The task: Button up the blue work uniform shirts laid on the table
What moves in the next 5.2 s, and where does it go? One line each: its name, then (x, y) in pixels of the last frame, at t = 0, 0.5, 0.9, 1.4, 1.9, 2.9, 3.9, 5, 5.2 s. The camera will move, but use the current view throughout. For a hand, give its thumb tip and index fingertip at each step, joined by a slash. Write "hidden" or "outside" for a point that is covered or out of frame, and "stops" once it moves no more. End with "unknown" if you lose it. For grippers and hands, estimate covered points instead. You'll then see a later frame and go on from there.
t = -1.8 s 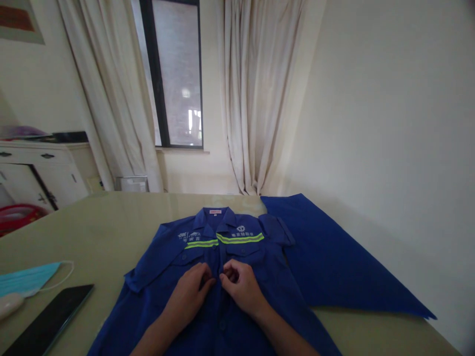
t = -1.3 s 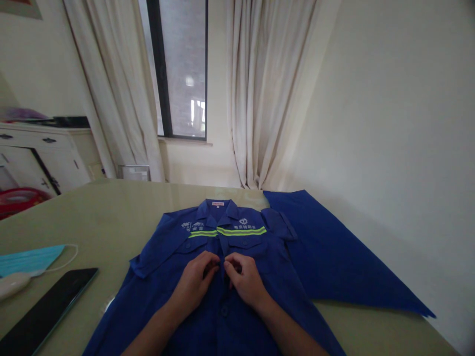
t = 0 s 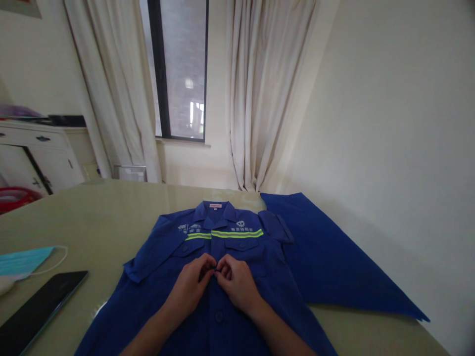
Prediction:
blue work shirt with reflective stripe: (216, 276) (216, 276) (216, 276) (216, 274) (216, 275) (216, 276) (218, 277) (206, 300) (215, 301)
left hand: (213, 270)/(217, 269) (210, 272)/(215, 274) (213, 267)/(216, 269) (215, 267)/(213, 275) (211, 271)/(212, 272) (212, 268)/(209, 277) (214, 271)/(213, 273) (199, 255)/(204, 254) (210, 259)/(213, 259)
right hand: (218, 276)/(216, 272) (217, 275)/(215, 272) (218, 266)/(218, 269) (219, 264)/(219, 268) (219, 270)/(218, 270) (218, 274)/(217, 271) (220, 267)/(220, 270) (211, 270)/(222, 260) (226, 260)/(226, 268)

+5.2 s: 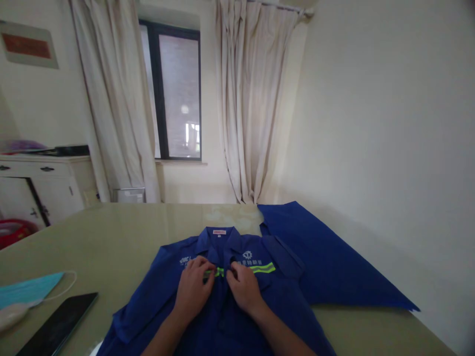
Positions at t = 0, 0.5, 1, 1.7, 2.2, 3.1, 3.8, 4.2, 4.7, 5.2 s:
blue work shirt with reflective stripe: (220, 311) (222, 307) (222, 311) (225, 309) (220, 309) (221, 310) (218, 312) (217, 314) (214, 317) (212, 288)
left hand: (213, 269)/(216, 269) (216, 277)/(220, 277) (219, 275)/(223, 277) (218, 273)/(222, 270) (218, 275)/(221, 268) (219, 274)/(222, 276) (212, 267)/(215, 259) (149, 280)/(150, 270) (226, 295)/(225, 269) (232, 273)/(229, 256)
right hand: (228, 269)/(229, 277) (226, 279)/(223, 276) (228, 276)/(229, 277) (229, 275)/(222, 277) (226, 278)/(224, 279) (224, 268)/(224, 273) (226, 273)/(221, 259) (224, 272)/(222, 258) (241, 258)/(236, 253) (286, 259)/(289, 254)

